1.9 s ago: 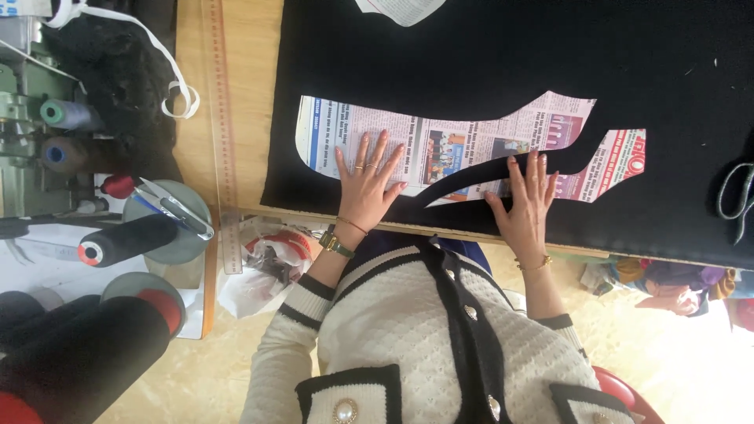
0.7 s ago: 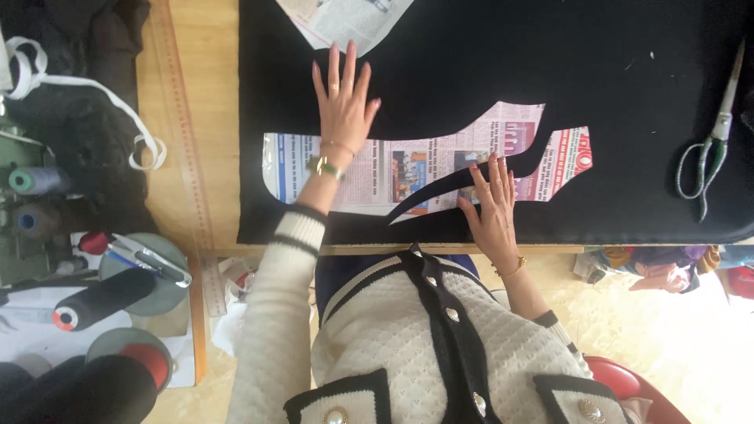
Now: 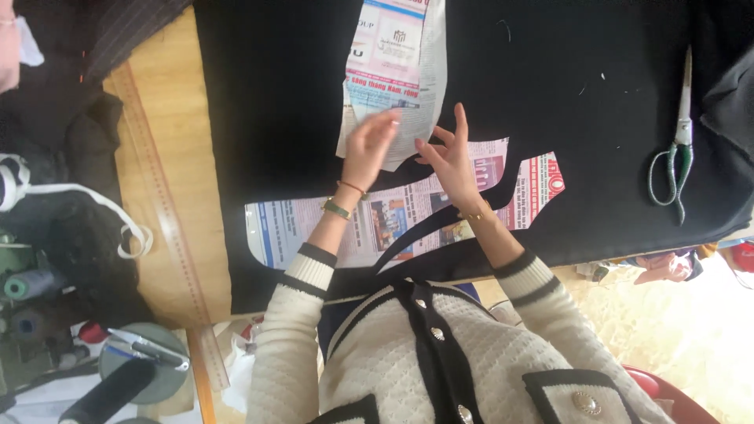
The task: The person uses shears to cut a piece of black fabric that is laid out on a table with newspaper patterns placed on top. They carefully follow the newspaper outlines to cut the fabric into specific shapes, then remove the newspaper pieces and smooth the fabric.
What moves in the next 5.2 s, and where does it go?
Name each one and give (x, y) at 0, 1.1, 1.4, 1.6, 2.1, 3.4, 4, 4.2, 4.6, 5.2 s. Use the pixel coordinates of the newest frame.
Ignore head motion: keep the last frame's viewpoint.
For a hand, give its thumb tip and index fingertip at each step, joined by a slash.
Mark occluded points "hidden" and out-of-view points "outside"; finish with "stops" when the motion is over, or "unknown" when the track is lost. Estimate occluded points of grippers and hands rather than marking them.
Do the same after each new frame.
newspaper sleeve pattern with red star: (386, 41) (343, 14) (313, 4) outside (355, 18) (355, 18) (355, 18) (355, 18) (355, 18) outside
wide pale newspaper sleeve pattern: (434, 65) (628, 36) (710, 52) (676, 64) (634, 95) stops
newspaper pattern with city photo: hidden hidden hidden hidden outside (340, 128) (346, 131) stops
left hand: (394, 124)/(400, 116) (312, 47)/(307, 57) (292, 40)/(291, 51) (297, 24)/(298, 30) (329, 53)/(296, 29) (268, 155)/(254, 156) (272, 154)/(235, 129) (344, 160)/(322, 126) (373, 156)/(348, 122) (376, 156)/(348, 122)
right hand: (422, 143)/(460, 107) (627, 86)/(645, 77) (685, 102)/(704, 103) (681, 91)/(733, 97) outside (437, 123)/(442, 100) (436, 134)/(442, 105) (440, 125)/(448, 98) (408, 78)/(420, 43) outside

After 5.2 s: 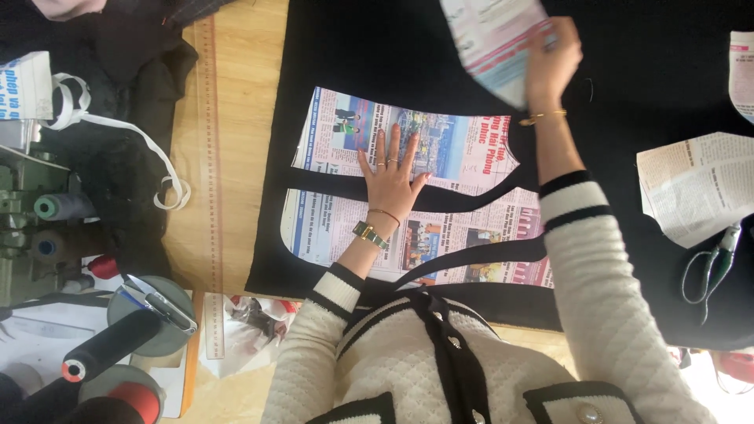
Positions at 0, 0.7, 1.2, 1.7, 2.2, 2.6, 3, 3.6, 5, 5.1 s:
narrow curved newspaper pattern with red logo: (528, 273) (528, 273) (528, 273) (528, 273) (528, 273) (528, 273) (528, 273) (528, 273) (549, 286) (546, 286)
newspaper sleeve pattern with red star: (491, 14) (593, 164) stops
left hand: (431, 173)/(415, 132) (434, 173)/(408, 127) (416, 165)/(384, 127) (292, 195)/(262, 177) (276, 231)/(266, 231) (291, 239)/(289, 230) (265, 256)/(245, 240) (366, 240)/(350, 213) (376, 261)/(362, 232) (379, 264)/(359, 235)
right hand: (539, 35)/(541, 28) (609, 119)/(646, 93) (444, 177)/(457, 144) (444, 178)/(455, 146) (392, 232)/(398, 201) (392, 243)/(402, 213) (529, 255)/(556, 240) (591, 264)/(628, 253) (452, 280)/(468, 249) (438, 282)/(452, 251)

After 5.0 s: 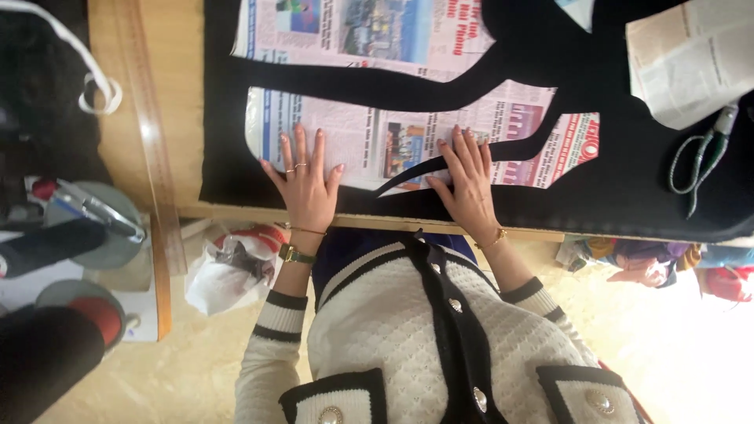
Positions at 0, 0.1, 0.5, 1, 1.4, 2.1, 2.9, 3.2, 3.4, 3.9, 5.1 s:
narrow curved newspaper pattern with red logo: (527, 173) (524, 173) (521, 170) (525, 167) (527, 161) (525, 159) stops
left hand: (342, 164)/(322, 130) (345, 168)/(319, 133) (348, 173)/(317, 136) (348, 171)/(318, 134) (349, 170)/(317, 132) (345, 170)/(313, 135) (344, 168)/(316, 134) (345, 168)/(317, 134) (345, 168)/(316, 134) (259, 162)/(226, 141) (261, 166)/(246, 140)
right hand: (424, 179)/(440, 142) (409, 182)/(422, 145) (403, 186)/(411, 148) (461, 165)/(491, 131) (475, 156)/(516, 124) (437, 185)/(461, 151) (480, 166)/(518, 144) (482, 167)/(520, 145) (483, 168)/(519, 145) (471, 161)/(500, 135) (339, 182)/(336, 148)

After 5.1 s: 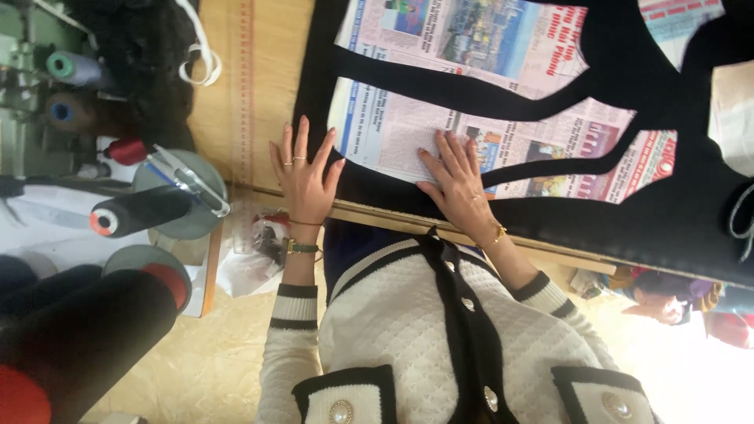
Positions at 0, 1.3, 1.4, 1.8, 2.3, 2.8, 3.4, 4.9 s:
left hand: (343, 158)/(335, 130) (341, 158)/(331, 131) (344, 158)/(336, 130) (417, 176)/(423, 150) (414, 178)/(419, 153) (413, 179)/(417, 154) (432, 210)/(444, 195) (429, 210)/(441, 195)
right hand: (414, 183)/(418, 150) (434, 183)/(443, 152) (475, 179)/(492, 154) (547, 187)/(593, 175) (537, 186)/(581, 174) stops

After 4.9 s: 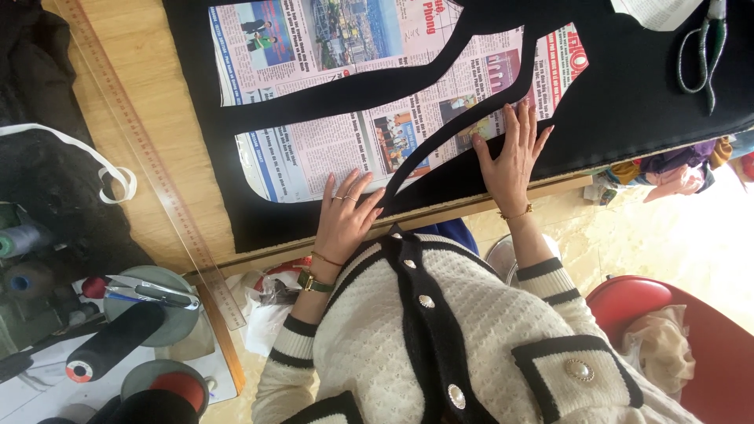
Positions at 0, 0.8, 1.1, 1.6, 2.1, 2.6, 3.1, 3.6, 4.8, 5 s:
left hand: (382, 208)/(386, 190) (383, 210)/(386, 191) (381, 207)/(381, 192) (336, 151)/(322, 129) (329, 117)/(296, 85) (323, 113)/(287, 82) (311, 115)/(275, 90) (289, 115)/(251, 100) (304, 117)/(271, 95) (303, 117)/(270, 95)
right hand: (471, 136)/(505, 107) (472, 136)/(505, 108) (474, 135)/(506, 108) (473, 128)/(503, 95) (443, 68)/(436, 39) (423, 61)/(420, 28) (412, 67)/(407, 38) (414, 67)/(407, 38) (420, 63)/(415, 35) (441, 50)/(435, 26)

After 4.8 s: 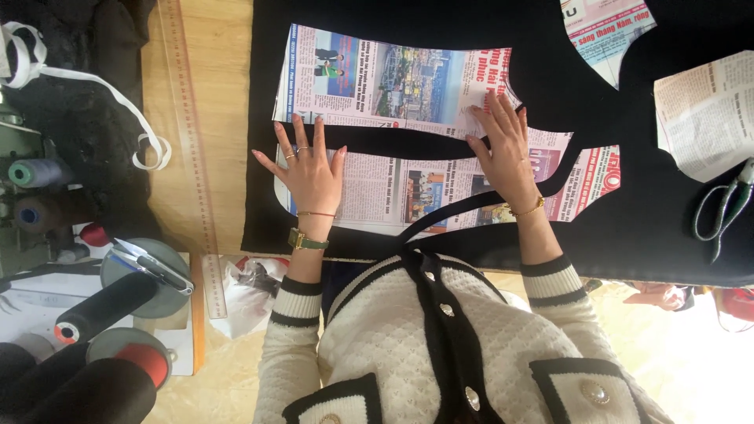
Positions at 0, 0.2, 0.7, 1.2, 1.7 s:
right hand: (468, 136)/(471, 110) (490, 131)/(492, 108) (495, 139)/(495, 117) (498, 136)/(506, 109) (652, 139)/(698, 101)

